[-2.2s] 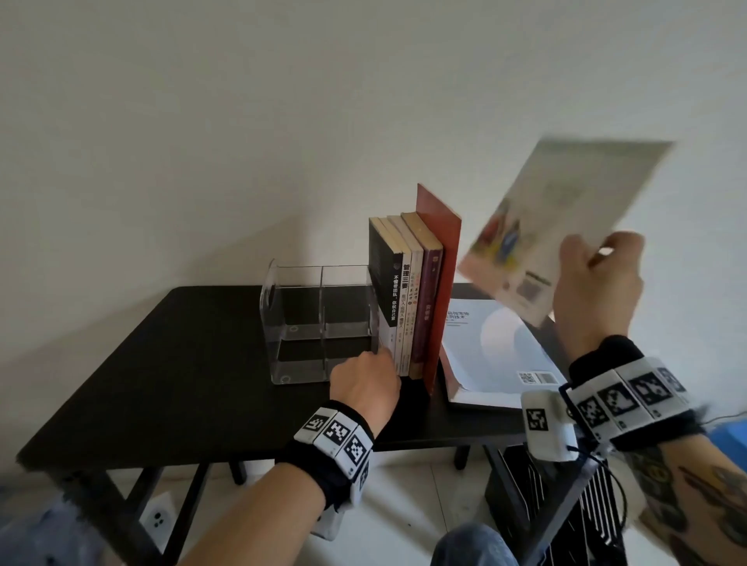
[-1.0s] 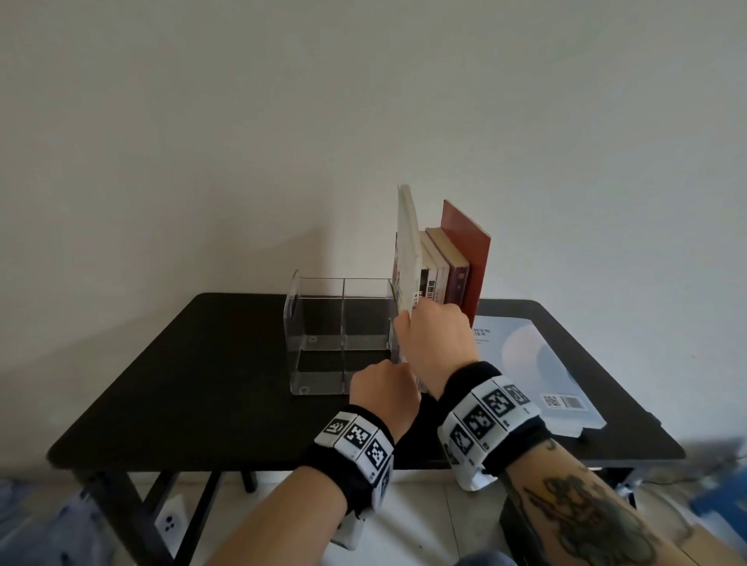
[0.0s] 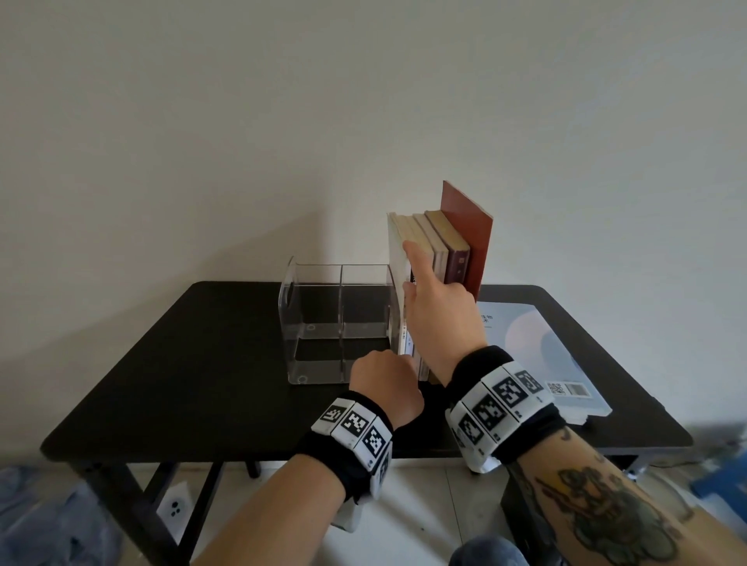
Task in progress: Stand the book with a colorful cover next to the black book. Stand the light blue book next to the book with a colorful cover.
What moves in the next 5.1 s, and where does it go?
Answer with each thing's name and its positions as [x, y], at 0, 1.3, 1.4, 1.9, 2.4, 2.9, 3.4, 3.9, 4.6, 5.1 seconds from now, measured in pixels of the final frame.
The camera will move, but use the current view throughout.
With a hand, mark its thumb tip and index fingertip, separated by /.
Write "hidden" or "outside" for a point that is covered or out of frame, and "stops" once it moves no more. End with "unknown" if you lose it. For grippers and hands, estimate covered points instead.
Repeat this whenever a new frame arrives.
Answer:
thin illustrated book with green trim: [398, 286] [409, 290] [410, 291] [407, 300] stops
light blue book: [528, 354] [528, 354] [528, 354] [528, 354] [528, 354] [527, 358] [536, 348] [714, 152] [502, 125] [401, 241]
left hand: [414, 378]/[404, 387] [414, 387]/[403, 387] [412, 387]/[403, 390] [419, 387]/[411, 371] [418, 389]/[411, 368] [414, 389]/[404, 370] [410, 379]/[394, 358] [407, 373]/[394, 342] [404, 377]/[389, 335] [405, 370]/[384, 321]
right hand: [414, 288]/[406, 245] [424, 279]/[415, 249] [430, 278]/[417, 249] [438, 333]/[442, 333] [541, 366]/[574, 361] [533, 364]/[564, 377] [567, 335]/[570, 340] [592, 204]/[594, 200] [420, 227]/[433, 216] [392, 307]/[401, 300]

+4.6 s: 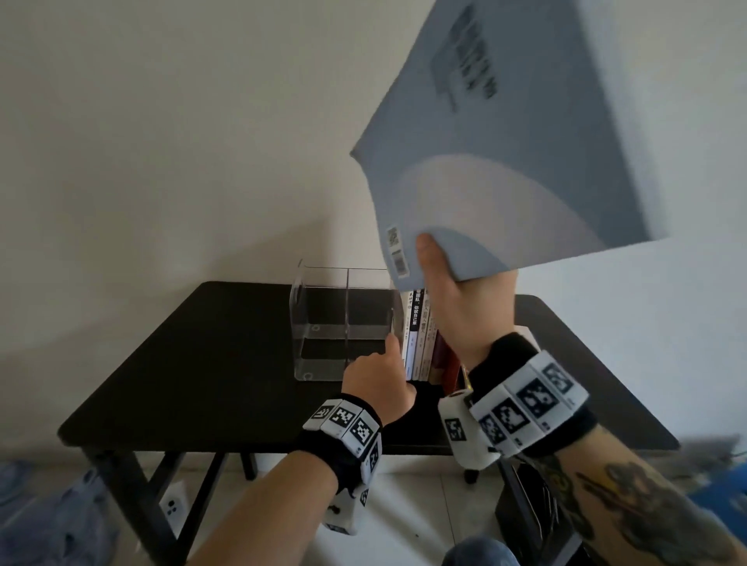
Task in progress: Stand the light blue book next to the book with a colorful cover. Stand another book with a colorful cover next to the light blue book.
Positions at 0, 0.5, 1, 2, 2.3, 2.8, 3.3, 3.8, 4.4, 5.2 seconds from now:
light blue book: [502, 146] [406, 246] [401, 265] [402, 286] stops
illustrated book with pink trim: [525, 337] [525, 337] [525, 337] [525, 337] [525, 337] [525, 362] [601, 215] [564, 166] [394, 271] [391, 294]
left hand: [405, 376]/[391, 336] [406, 369]/[387, 323] [397, 364]/[390, 331] [400, 369]/[390, 348] [398, 375]/[391, 347] [399, 377]/[392, 347] [407, 371]/[387, 317] [401, 379]/[383, 314] [409, 365]/[391, 336] [393, 378]/[388, 336]
right hand: [426, 234]/[438, 224] [396, 308]/[404, 303] [385, 316]/[403, 323] [445, 325]/[448, 347] [516, 342]/[518, 350] [539, 370]/[559, 374] [571, 259]/[574, 242] [507, 204]/[533, 174] [397, 303]/[404, 295] [382, 335]/[412, 329]

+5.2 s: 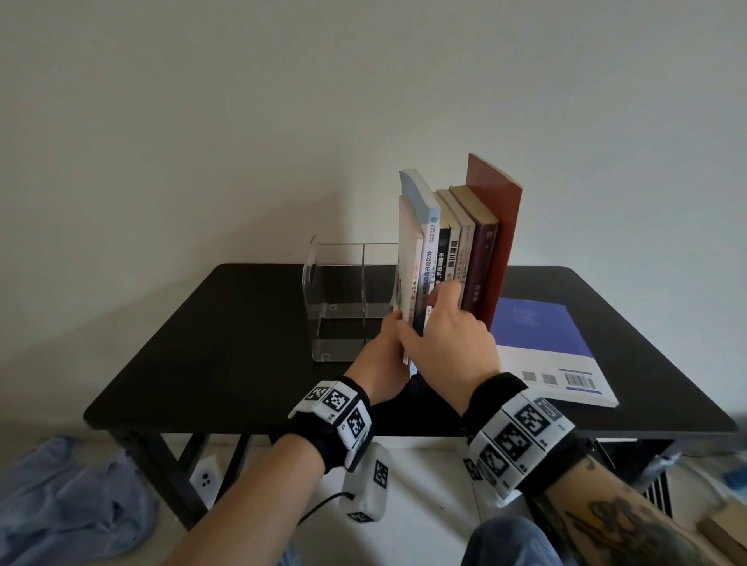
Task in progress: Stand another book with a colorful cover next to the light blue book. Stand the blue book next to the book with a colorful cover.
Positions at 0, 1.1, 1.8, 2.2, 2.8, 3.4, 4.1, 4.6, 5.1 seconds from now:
dark blue and white book: [545, 348] [545, 348] [545, 348] [540, 347] [589, 263] hidden [397, 240] [394, 269] [396, 266]
left hand: [415, 357]/[408, 314] [428, 341]/[403, 307] [422, 369]/[405, 305] [421, 370]/[405, 302] [423, 368]/[403, 304] [418, 370]/[406, 309] [431, 343]/[402, 323] [422, 336]/[395, 306] [417, 317]/[414, 293]
right hand: [402, 313]/[434, 306] [407, 327]/[423, 327] [561, 297]/[570, 316] [534, 353]/[580, 346] [607, 260]/[628, 255] [568, 176]/[646, 106] [394, 288]/[422, 238] [377, 316]/[442, 257] [389, 327]/[441, 279]

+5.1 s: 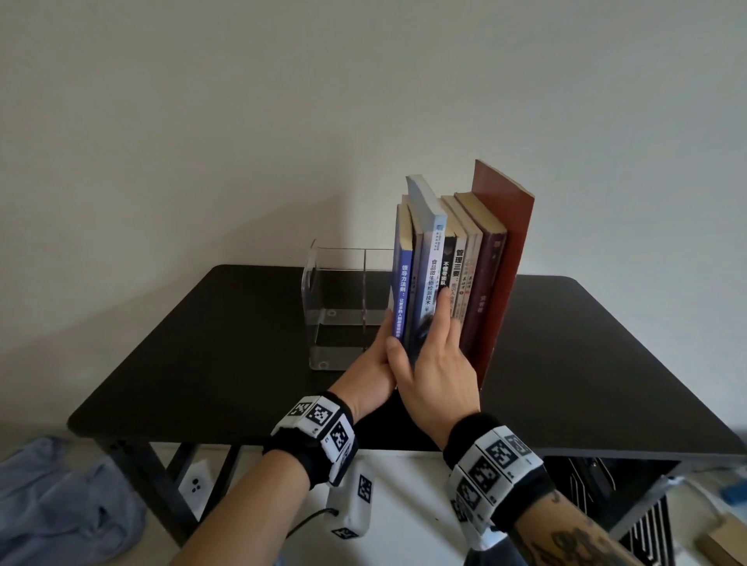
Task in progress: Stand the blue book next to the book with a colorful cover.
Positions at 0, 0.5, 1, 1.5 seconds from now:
left hand: [419, 327]/[417, 301] [412, 342]/[398, 294] [423, 335]/[417, 290] [404, 348]/[393, 317]
right hand: [390, 337]/[445, 289] [402, 358]/[443, 306] [414, 361]/[442, 313] [413, 361]/[441, 314]

